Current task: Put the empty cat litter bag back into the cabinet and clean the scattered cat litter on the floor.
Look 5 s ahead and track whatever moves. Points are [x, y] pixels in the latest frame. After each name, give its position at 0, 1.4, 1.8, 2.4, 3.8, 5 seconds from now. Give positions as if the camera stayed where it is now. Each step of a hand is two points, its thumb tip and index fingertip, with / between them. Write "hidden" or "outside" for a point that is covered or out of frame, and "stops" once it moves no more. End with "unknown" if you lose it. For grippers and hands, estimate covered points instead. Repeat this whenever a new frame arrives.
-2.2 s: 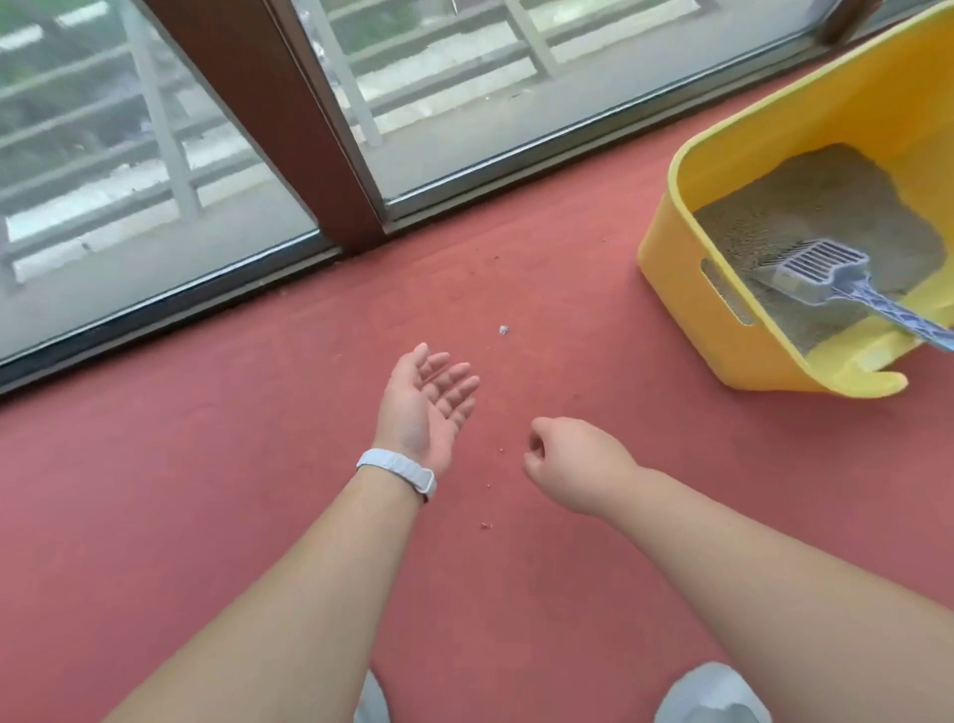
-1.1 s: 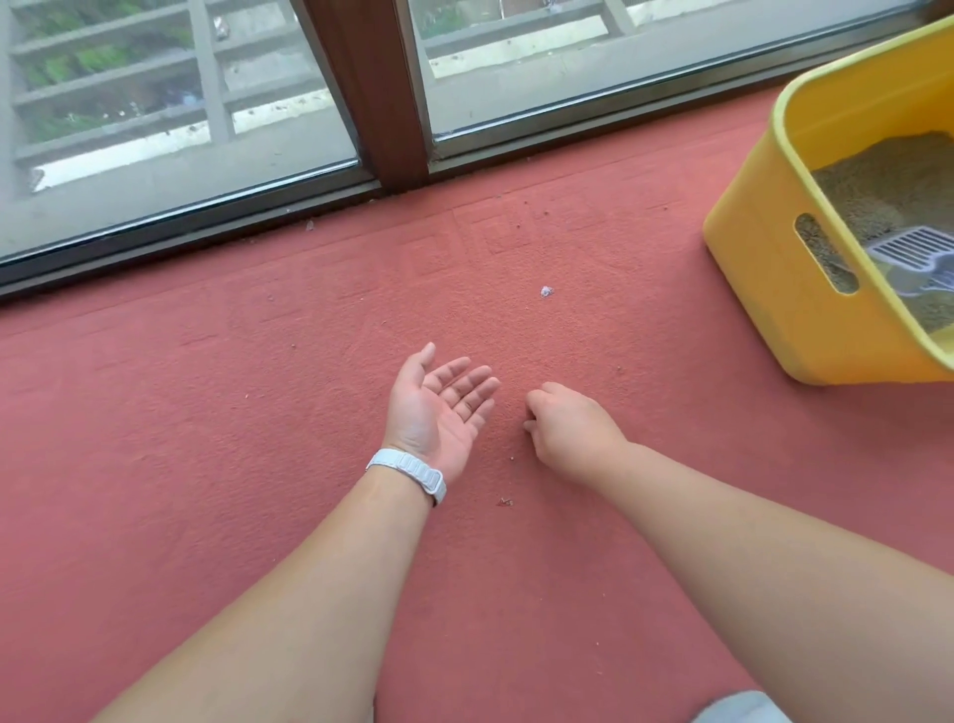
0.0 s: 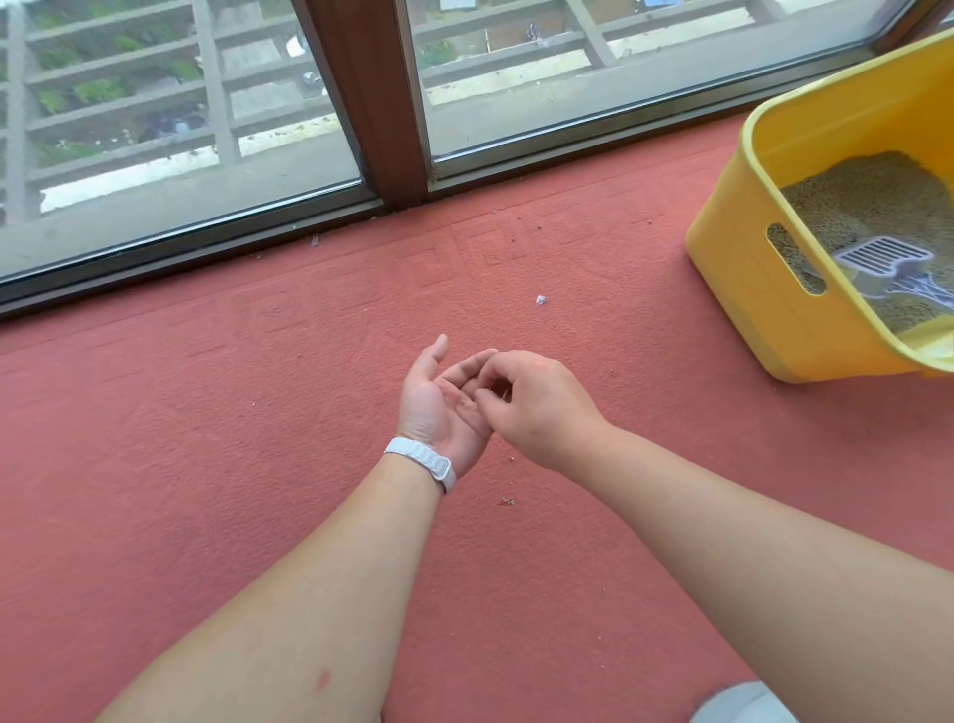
small bunch of cat litter granules: [458, 404] [449, 447] [444, 456] hidden [536, 417] [512, 432]
left hand: [454, 337]/[501, 362] [452, 409]/[475, 403] [444, 414]/[468, 414] [462, 405]/[483, 421] [541, 371]/[566, 391] [517, 386]/[538, 405]
right hand: [476, 392]/[482, 396] [529, 463]/[527, 464] [530, 469]/[531, 465] [469, 435]/[475, 438] [599, 441]/[601, 435] [594, 439]/[593, 447]

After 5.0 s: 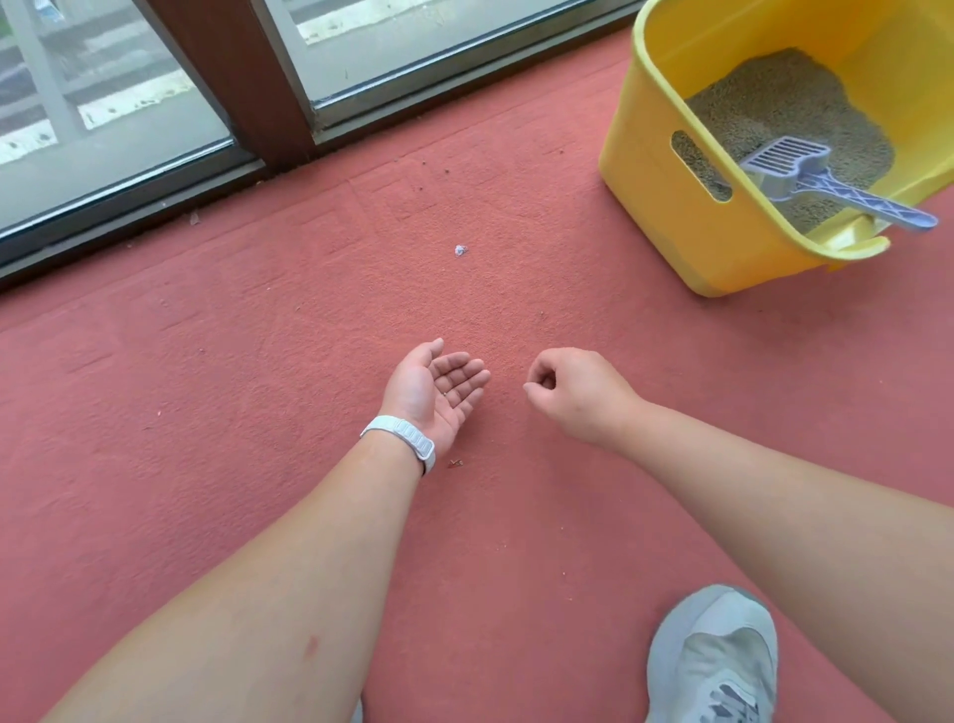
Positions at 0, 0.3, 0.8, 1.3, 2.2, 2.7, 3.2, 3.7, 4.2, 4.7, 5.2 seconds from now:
small bunch of cat litter granules: [447, 392] [465, 389] [442, 392] [521, 404] [541, 416] [541, 419] [612, 426] [600, 437] [565, 450] hidden hidden
left hand: [446, 344]/[470, 360] [470, 336]/[498, 354] [439, 339]/[466, 355] [528, 354]/[558, 377] [555, 372]/[580, 399] [555, 373]/[578, 401] [634, 380]/[656, 412] [625, 394]/[643, 428] [580, 435]/[604, 439] [535, 455]/[565, 430] [552, 392]/[569, 408]
right hand: [531, 384]/[532, 393] [474, 369]/[474, 377] [454, 363]/[456, 371] [625, 381]/[616, 389] [604, 442]/[609, 439] [612, 450]/[622, 455] [736, 480]/[732, 485] [695, 489]/[693, 496] [580, 559]/[595, 563] [578, 573]/[583, 556] [575, 527]/[577, 525]

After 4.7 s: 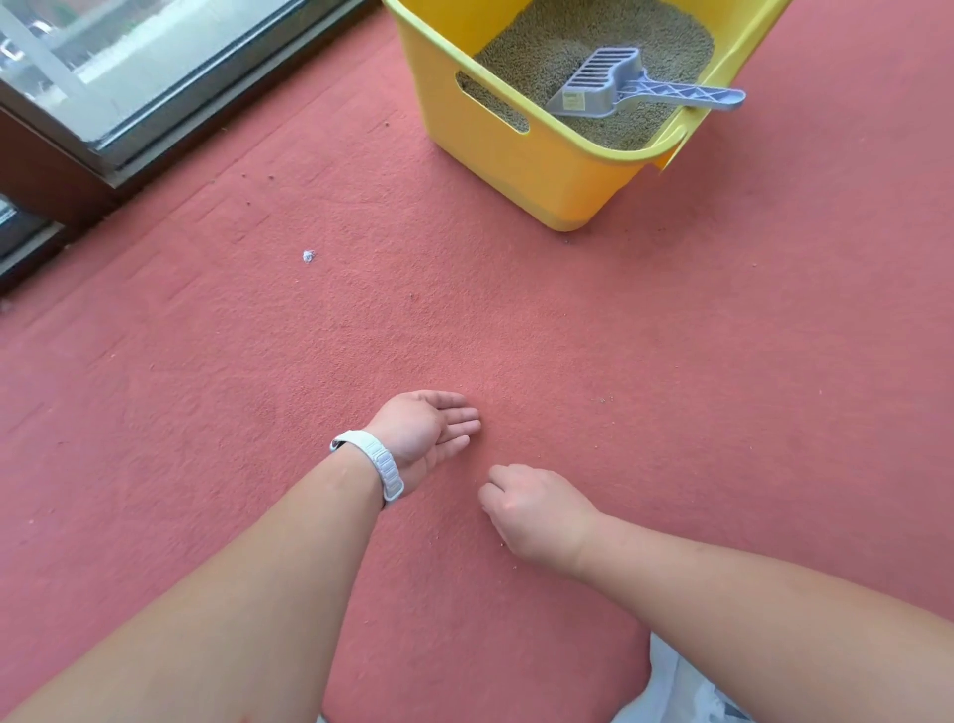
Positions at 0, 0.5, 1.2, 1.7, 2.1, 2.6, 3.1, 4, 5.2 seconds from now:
left hand: [435, 441]/[464, 406] [431, 374]/[454, 384] [445, 374]/[476, 355] [469, 357]/[488, 374] [461, 400]/[474, 420] [447, 413]/[461, 436] [445, 430]/[458, 453] [423, 386]/[442, 406] unknown
right hand: [516, 540]/[511, 522] [493, 498]/[498, 495] [503, 486]/[510, 484] [501, 534]/[512, 528] [533, 566]/[528, 563] [515, 534]/[525, 533] [498, 539]/[520, 544] [470, 463]/[477, 471] unknown

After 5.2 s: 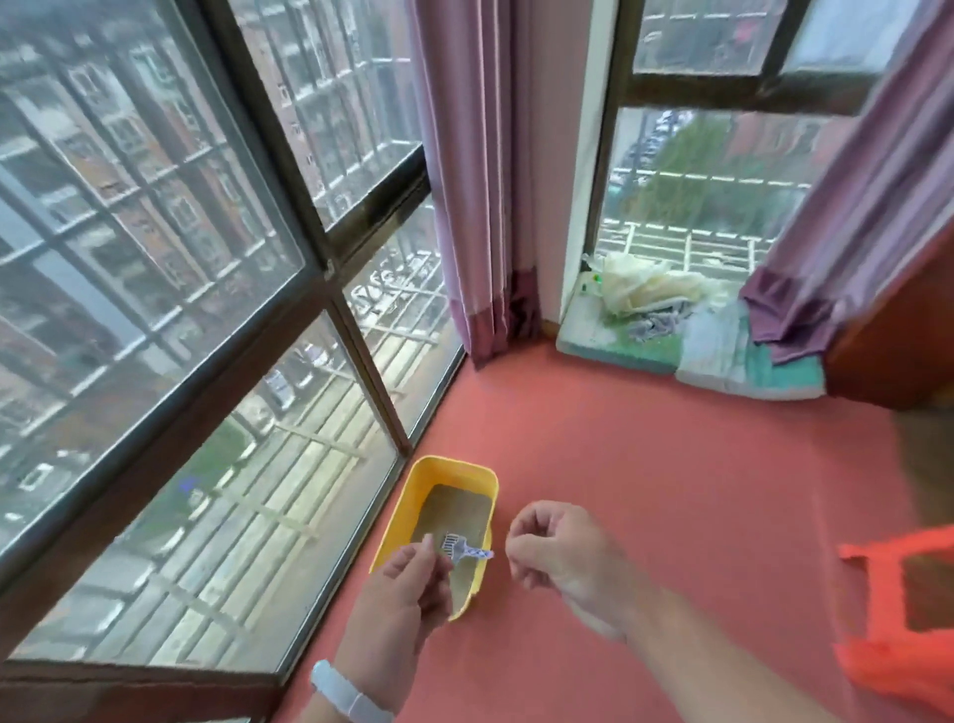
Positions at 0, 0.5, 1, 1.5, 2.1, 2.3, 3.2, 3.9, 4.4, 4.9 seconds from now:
left hand: [434, 541]/[443, 567] [575, 520]/[563, 559] outside unknown
right hand: [514, 562]/[511, 551] [665, 619]/[670, 617] unknown

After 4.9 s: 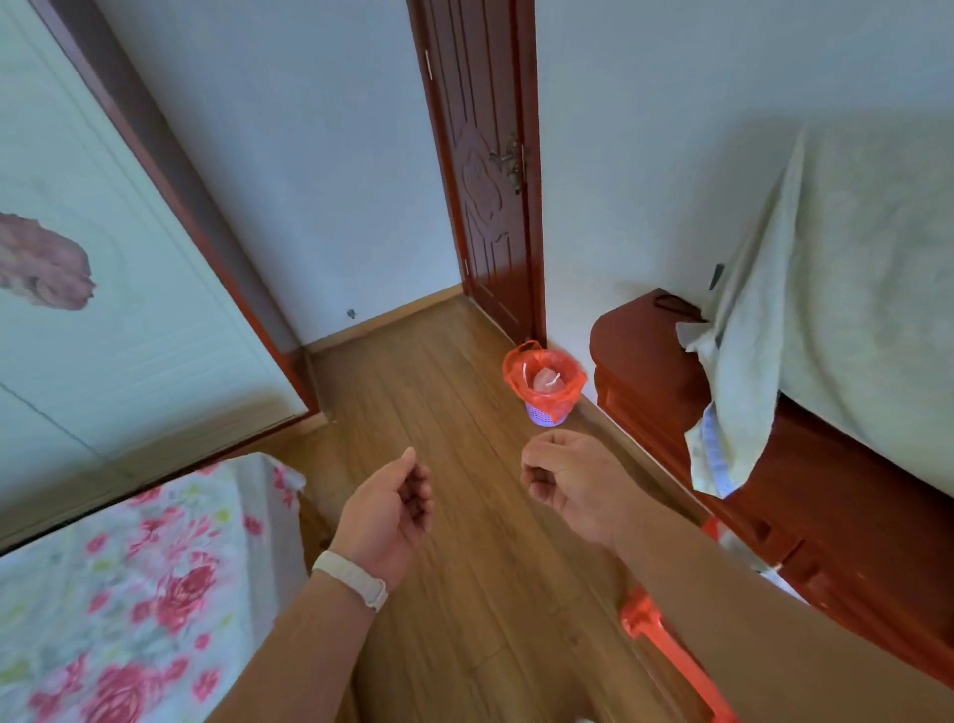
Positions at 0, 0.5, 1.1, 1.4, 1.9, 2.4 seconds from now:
left hand: [418, 454]/[427, 476] [409, 327]/[415, 335] [432, 242]/[430, 245] [470, 240]/[468, 242] [514, 254]/[514, 255] [530, 265]/[532, 265]
right hand: [522, 466]/[531, 459] [482, 334]/[485, 324] [478, 253]/[474, 246] [513, 249]/[509, 245] [551, 255]/[551, 256] [553, 261]/[551, 264]

